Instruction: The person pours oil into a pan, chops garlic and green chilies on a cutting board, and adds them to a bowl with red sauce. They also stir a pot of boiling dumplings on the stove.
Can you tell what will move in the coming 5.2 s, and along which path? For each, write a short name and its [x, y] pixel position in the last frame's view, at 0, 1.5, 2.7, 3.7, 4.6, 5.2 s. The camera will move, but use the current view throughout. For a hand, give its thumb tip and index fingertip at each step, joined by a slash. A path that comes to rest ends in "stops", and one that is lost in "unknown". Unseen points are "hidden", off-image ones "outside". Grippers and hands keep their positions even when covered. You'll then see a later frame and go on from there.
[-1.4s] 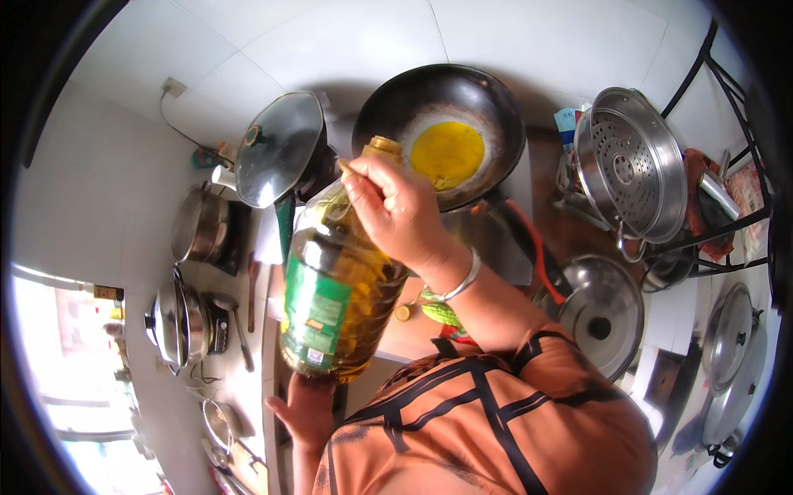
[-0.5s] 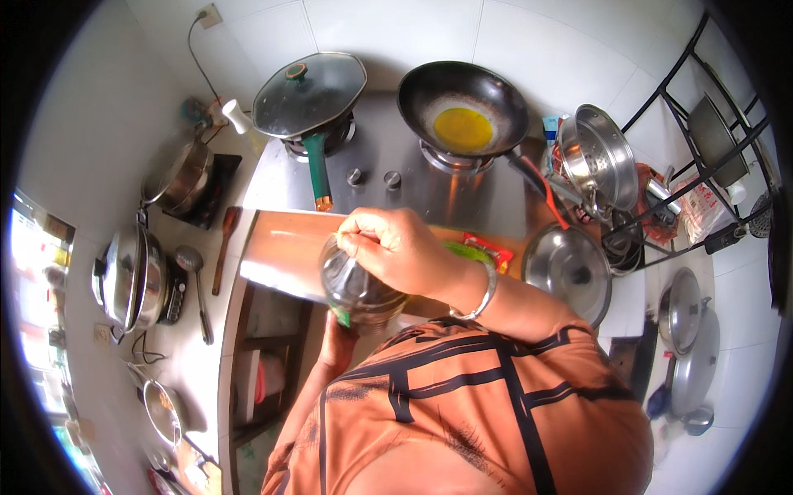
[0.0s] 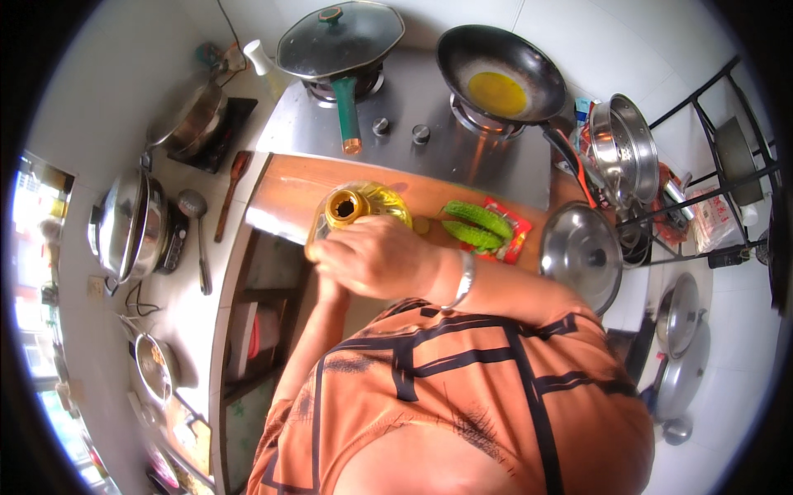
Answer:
large cooking oil bottle with green label: [359, 225] [363, 220] [363, 222] [551, 356] [655, 436] [651, 442]
small gold bottle cap: [421, 225] [357, 198] [355, 187] hidden [667, 453] hidden
left hand: [323, 249]/[338, 235] [382, 248]/[328, 205] [382, 245]/[330, 203] [453, 375]/[430, 326] [546, 327]/[545, 316] [534, 377]/[530, 362]
right hand: [328, 267]/[330, 257] [371, 196]/[341, 189] [356, 239]/[352, 202] [559, 419]/[565, 416] [685, 440]/[681, 442] [673, 418]/[683, 419]

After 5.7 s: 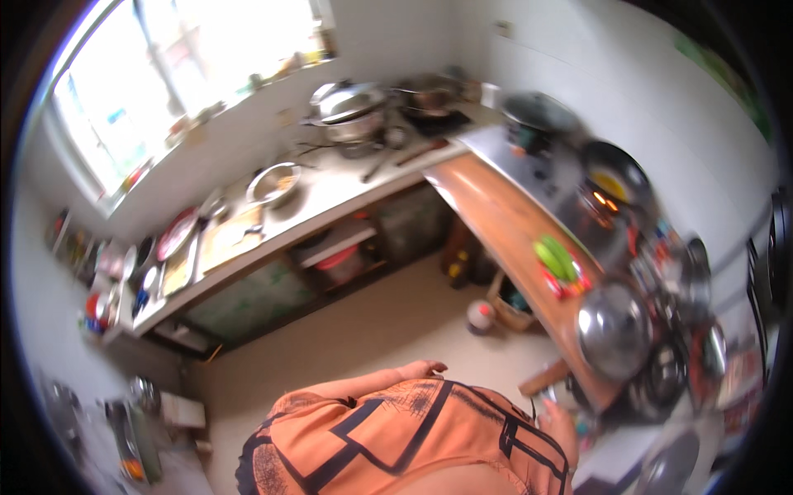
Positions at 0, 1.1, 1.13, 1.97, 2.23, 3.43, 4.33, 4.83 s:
clear plastic spice jar: hidden [213, 93] [213, 93] [213, 93] [213, 92] [279, 115] [380, 140] [399, 127]
round translucent jar lid: hidden hidden hidden [209, 84] [209, 85] [281, 107] [476, 196] [480, 183]
left hand: [441, 378]/[445, 368] [317, 251]/[318, 247] [316, 252]/[317, 247] [240, 141]/[230, 136] [227, 93]/[203, 101] [282, 140]/[282, 114] [369, 169]/[390, 147] [393, 155]/[413, 130]
right hand: [542, 418]/[547, 403] [399, 215]/[397, 211] [396, 212]/[393, 208] [360, 209]/[361, 202] [362, 208]/[372, 209] [315, 141]/[326, 129] [466, 199]/[481, 180] [435, 153]/[433, 150]

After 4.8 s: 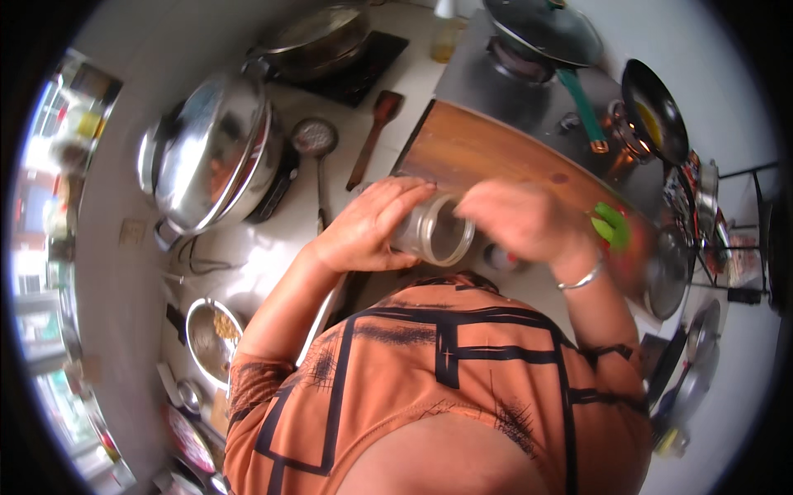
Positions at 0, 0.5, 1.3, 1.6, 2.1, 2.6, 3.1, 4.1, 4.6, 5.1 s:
clear plastic spice jar: [431, 228] [542, 216] [613, 191] [599, 186] [502, 202] [393, 297] [332, 313] hidden [49, 308] hidden
round translucent jar lid: [540, 197] [571, 200] hidden hidden [529, 204] [399, 281] [330, 290] hidden [44, 305] hidden
left hand: [416, 257]/[431, 186] [501, 251]/[535, 187] [576, 228]/[587, 167] [570, 228]/[561, 161] [499, 245]/[437, 172] [415, 310]/[378, 234] [370, 307]/[313, 266] [39, 310]/[41, 347] [52, 290]/[51, 319] [60, 305]/[57, 311]
right hand: [491, 208]/[483, 203] [471, 234]/[466, 233] [629, 203]/[625, 202] [671, 128]/[669, 124] [531, 219]/[522, 189] [445, 272]/[390, 275] [350, 303]/[298, 263] [350, 275]/[347, 264] [341, 289]/[338, 278] [363, 272]/[356, 263]

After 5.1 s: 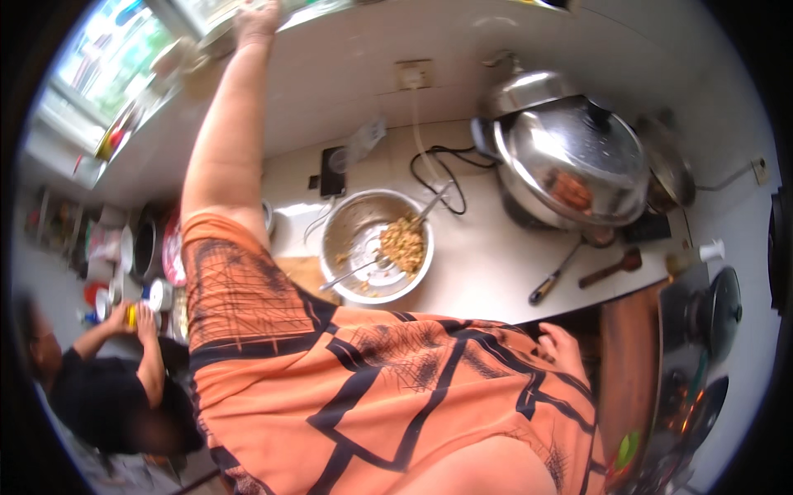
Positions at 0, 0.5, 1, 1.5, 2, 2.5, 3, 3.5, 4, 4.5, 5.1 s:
left hand: [272, 3]/[256, 2] [348, 163]/[337, 156] [377, 172]/[370, 162] [355, 229]/[355, 218] [352, 356]/[347, 344] [287, 374]/[287, 365] [279, 371]/[279, 363] [245, 373]/[246, 366] [178, 330]/[181, 327] [169, 316]/[171, 322] [150, 300]/[134, 301]
right hand: [543, 341]/[542, 329] [546, 337]/[546, 326] [542, 332]/[542, 323] [544, 331]/[545, 317] [537, 340]/[530, 332] [470, 363]/[465, 354] [447, 368]/[444, 357] [410, 353]/[406, 344] [323, 354]/[325, 348] [323, 367]/[326, 360] [304, 370]/[305, 362]

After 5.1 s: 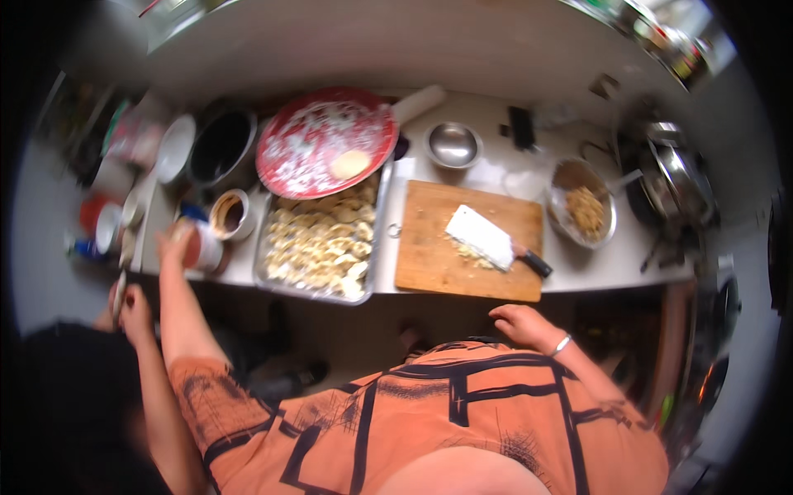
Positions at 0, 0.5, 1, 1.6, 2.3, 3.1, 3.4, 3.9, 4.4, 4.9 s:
jar of red chili sauce: [198, 246] [166, 234] [592, 250] [632, 250] stops
cleaver with black handle: [484, 239] [484, 239] [484, 239] [484, 239] [486, 236] [527, 209] [494, 229] [485, 232] [475, 215] [475, 214]
pile of chopped garlic: [472, 255] [472, 255] [472, 255] [472, 255] [472, 255] [472, 255] [487, 245] [474, 237] stops
left hand: [192, 230]/[160, 230] [155, 214]/[123, 197] [595, 274]/[598, 205] [646, 264]/[655, 227] [424, 231]/[416, 216] [466, 214]/[459, 193] [466, 243]/[465, 226] [334, 35]/[312, 8] outside [403, 73]/[399, 55]
right hand: [498, 324]/[492, 316] [517, 333]/[511, 326] [587, 342]/[583, 333] [602, 340]/[599, 332] [517, 258]/[514, 242] [538, 249]/[541, 239] [519, 264]/[519, 253] [513, 253]/[511, 242] [504, 239]/[503, 229] [506, 241]/[505, 232]

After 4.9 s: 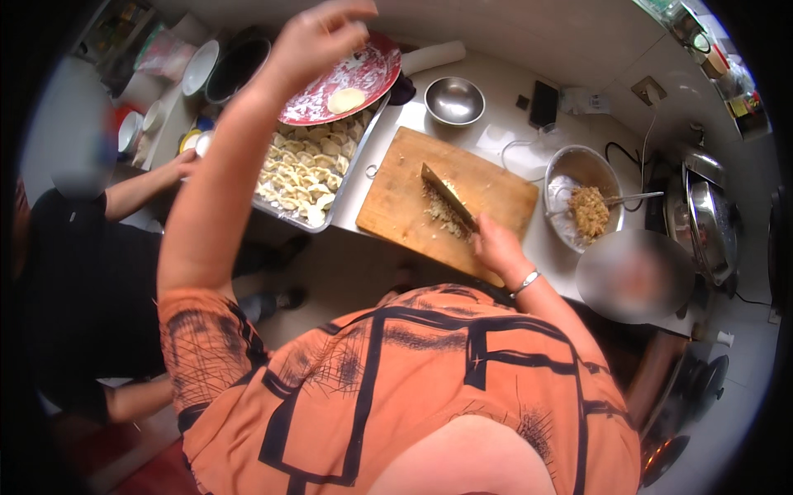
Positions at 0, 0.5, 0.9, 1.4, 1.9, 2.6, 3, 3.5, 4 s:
cleaver with black handle: [447, 197] [463, 191] [519, 207] [519, 210] [441, 242] [409, 223] [409, 230] [414, 241] [438, 238]
pile of chopped garlic: [442, 212] [456, 216] [432, 223] [432, 223] [432, 223] [432, 223] [432, 223] [432, 223] [442, 230]
left hand: [362, 38]/[367, 18] [445, 222]/[442, 211] [414, 213]/[415, 212] [454, 261]/[464, 254] [408, 207]/[409, 201] [385, 219]/[390, 212] [384, 228]/[386, 221] [416, 283]/[420, 276] [429, 231]/[430, 228]
right hand: [478, 234]/[480, 225] [487, 239]/[490, 226] [475, 233]/[474, 221] [493, 251]/[497, 241] [471, 272]/[480, 264] [452, 253]/[461, 246] [451, 259]/[459, 252] [455, 267]/[462, 259] [470, 263]/[478, 258]

